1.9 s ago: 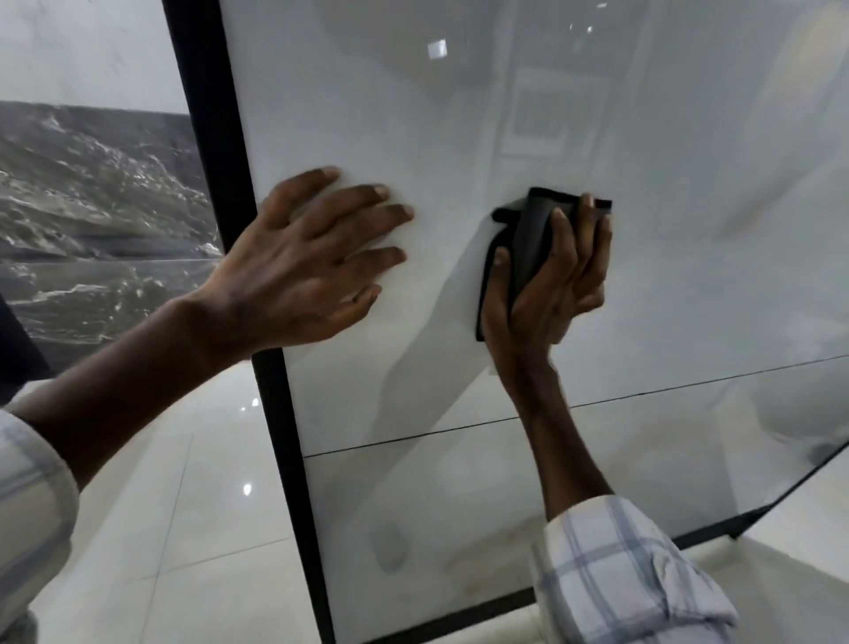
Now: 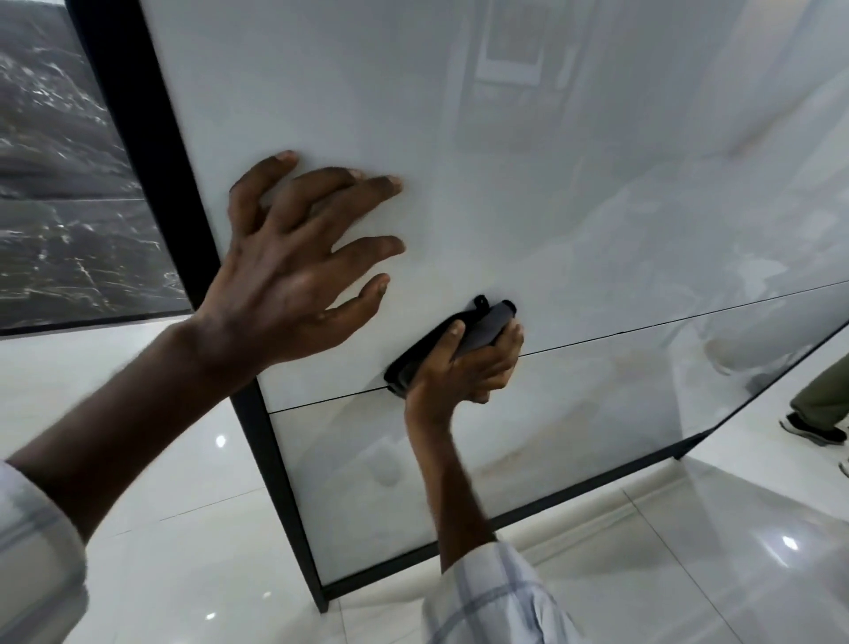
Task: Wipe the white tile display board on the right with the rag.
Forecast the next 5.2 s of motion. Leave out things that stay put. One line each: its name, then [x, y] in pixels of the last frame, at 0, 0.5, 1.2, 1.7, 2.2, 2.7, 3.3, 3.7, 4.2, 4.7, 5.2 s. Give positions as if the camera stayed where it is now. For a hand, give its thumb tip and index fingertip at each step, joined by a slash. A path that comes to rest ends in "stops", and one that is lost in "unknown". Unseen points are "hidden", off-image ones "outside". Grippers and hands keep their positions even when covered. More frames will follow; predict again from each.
dark gray folded rag: hidden [524, 314] [555, 255] [579, 189] [639, 56] outside outside outside hidden hidden hidden
left hand: [380, 265]/[384, 237] [433, 238]/[426, 181] [467, 166]/[468, 106] [475, 86]/outside outside outside unknown

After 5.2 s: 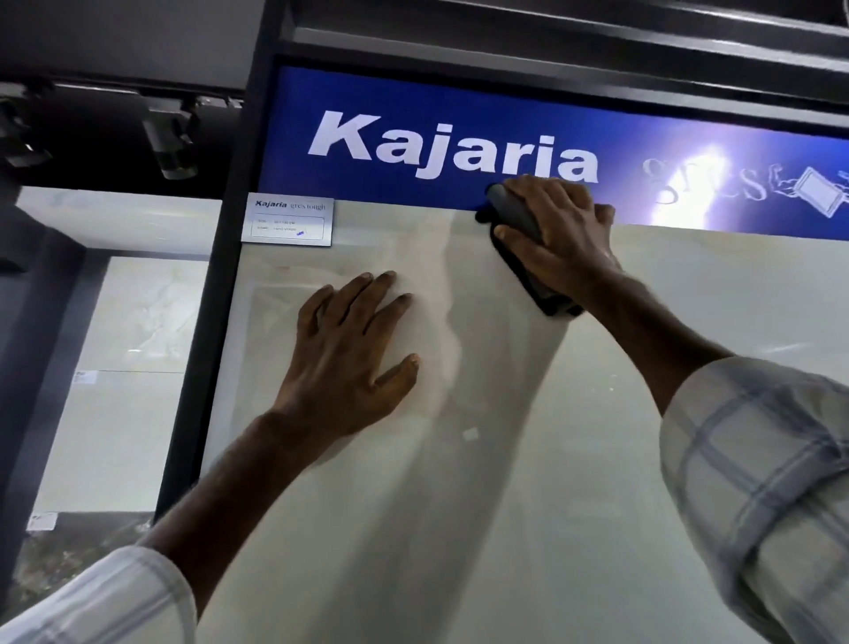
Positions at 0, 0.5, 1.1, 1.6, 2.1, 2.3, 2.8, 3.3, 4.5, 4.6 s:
dark gray folded rag: [537, 250] [564, 297] [583, 303] [585, 370] [615, 347] [623, 413] [629, 456] [627, 571] outside outside
left hand: [407, 356]/[393, 299] [462, 364]/[440, 310] [463, 365]/[442, 309] [463, 365]/[440, 306] [506, 492]/[488, 419] [496, 500]/[481, 425] [496, 500]/[482, 424] [499, 495]/[485, 423] outside/[499, 584] outside/[505, 623]
right hand: [503, 227]/[513, 183] [526, 286]/[530, 233] [549, 291]/[550, 237] [539, 377]/[534, 320] [568, 345]/[574, 292] [579, 403]/[578, 345] [579, 463]/[572, 406] [581, 580]/[568, 518] outside outside/[698, 641]

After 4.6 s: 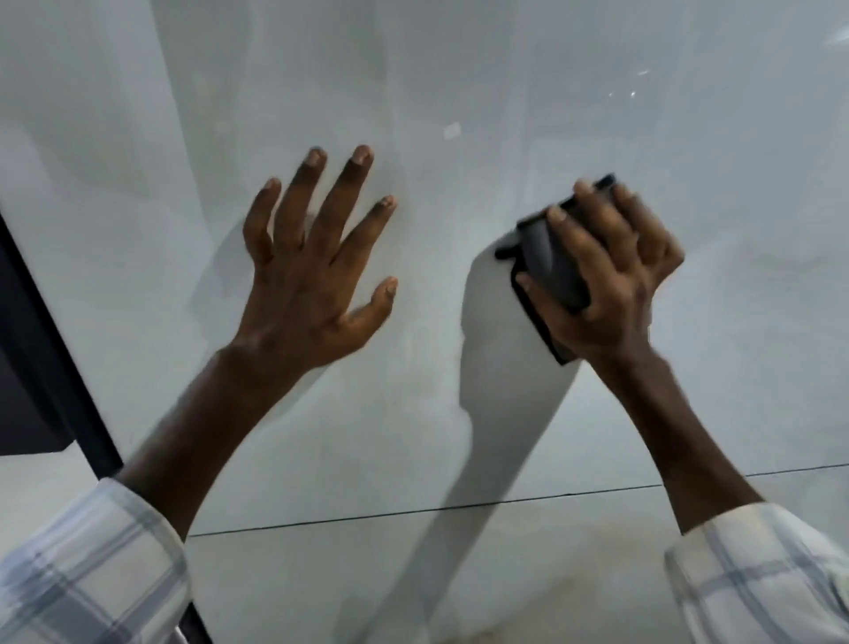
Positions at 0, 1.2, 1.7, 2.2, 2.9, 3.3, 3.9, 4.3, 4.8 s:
dark gray folded rag: [573, 266] [548, 388] [463, 510] [477, 497] [528, 475] [618, 426] [614, 388] [666, 259] [651, 213]
left hand: [384, 265]/[367, 188] [382, 349]/[374, 295] [389, 409]/[383, 353] [390, 409]/[381, 354] [406, 411]/[384, 355] [408, 416]/[389, 356] [453, 368]/[437, 297] [494, 297]/[481, 226] [493, 232]/[483, 140]
right hand: [528, 259]/[560, 210] [518, 384]/[529, 353] [441, 514]/[414, 512] [454, 507]/[428, 506] [536, 448]/[582, 433] [627, 403]/[666, 407] [591, 367]/[653, 344] [648, 240]/[714, 187] [605, 193]/[645, 136]

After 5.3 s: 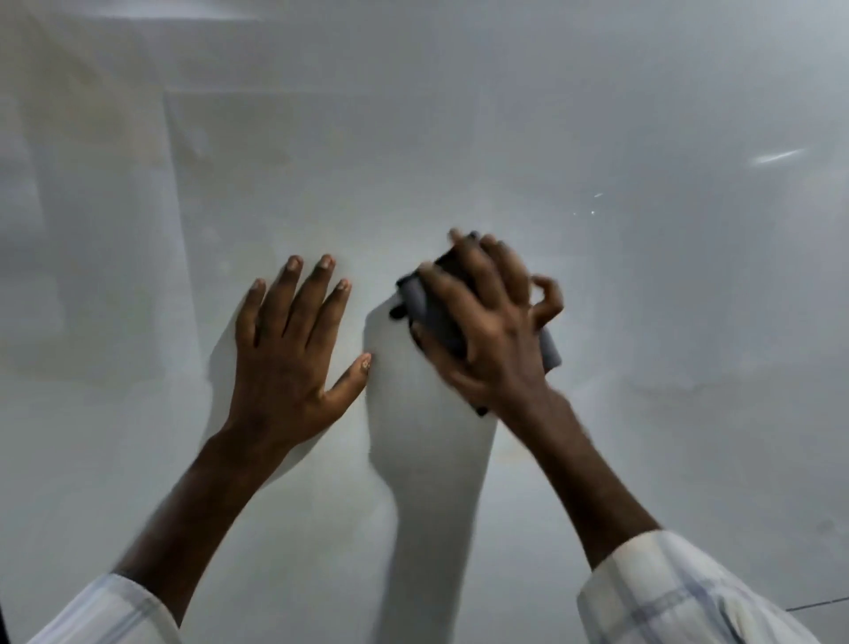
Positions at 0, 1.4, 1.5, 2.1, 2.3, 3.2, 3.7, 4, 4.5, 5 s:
dark gray folded rag: [475, 321] [502, 133] [475, 68] outside outside [633, 1] [636, 27] outside [600, 68] [605, 136]
left hand: [358, 342]/[331, 275] [369, 110]/[346, 27] [370, 114]/[350, 31] [365, 106]/[342, 27] [364, 110]/[341, 29] [493, 116]/[466, 43] [493, 143]/[467, 56] [494, 141]/[466, 54] [495, 143]/[473, 69] [478, 292]/[460, 215]
right hand: [433, 303]/[445, 250] [440, 100]/[457, 23] [422, 61]/outside outside outside outside [586, 43]/outside outside [546, 66]/outside [545, 162]/[553, 86]

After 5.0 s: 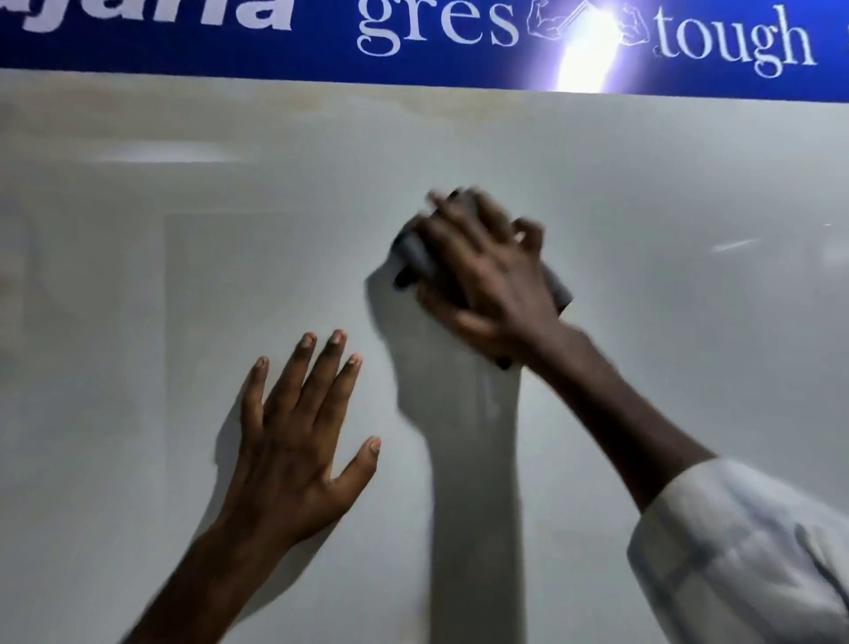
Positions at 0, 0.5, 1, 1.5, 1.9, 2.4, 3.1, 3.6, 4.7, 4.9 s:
dark gray folded rag: [478, 276] [481, 314] [536, 357] [527, 452] [523, 558] outside outside outside outside outside
left hand: [366, 432]/[345, 353] [365, 430]/[344, 356] [380, 537]/[360, 457] [342, 611]/[325, 529] [341, 631]/[328, 543] outside outside outside outside outside/[423, 642]
right hand: [423, 302]/[425, 236] [429, 313]/[440, 249] [477, 363]/[496, 297] [482, 438]/[509, 375] [477, 565]/[485, 498] outside/[486, 637] outside/[622, 637] outside outside outside

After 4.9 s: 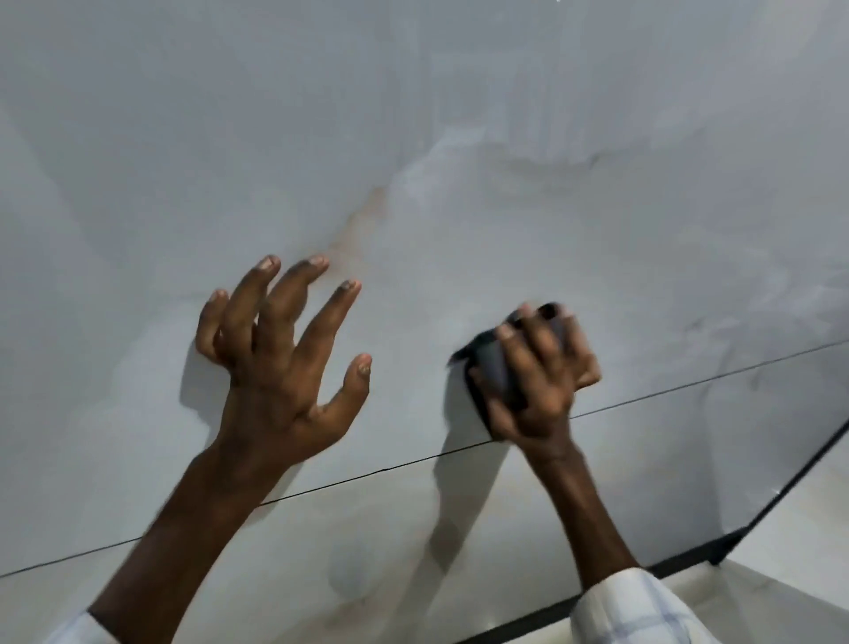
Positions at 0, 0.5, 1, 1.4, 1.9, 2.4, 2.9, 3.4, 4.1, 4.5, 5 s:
dark gray folded rag: [513, 368] [505, 286] [625, 58] [592, 149] [512, 179] [534, 24] outside outside outside hidden hidden
left hand: [356, 342]/[341, 278] [379, 287]/[347, 226] [367, 188]/[334, 96] [371, 196]/[342, 85] [340, 114]/outside [346, 113]/outside outside outside unknown
right hand: [487, 364]/[506, 322] [467, 314]/[445, 269] [570, 48]/outside [535, 161]/[529, 93] [470, 196]/[454, 123] [462, 14]/outside outside outside unknown

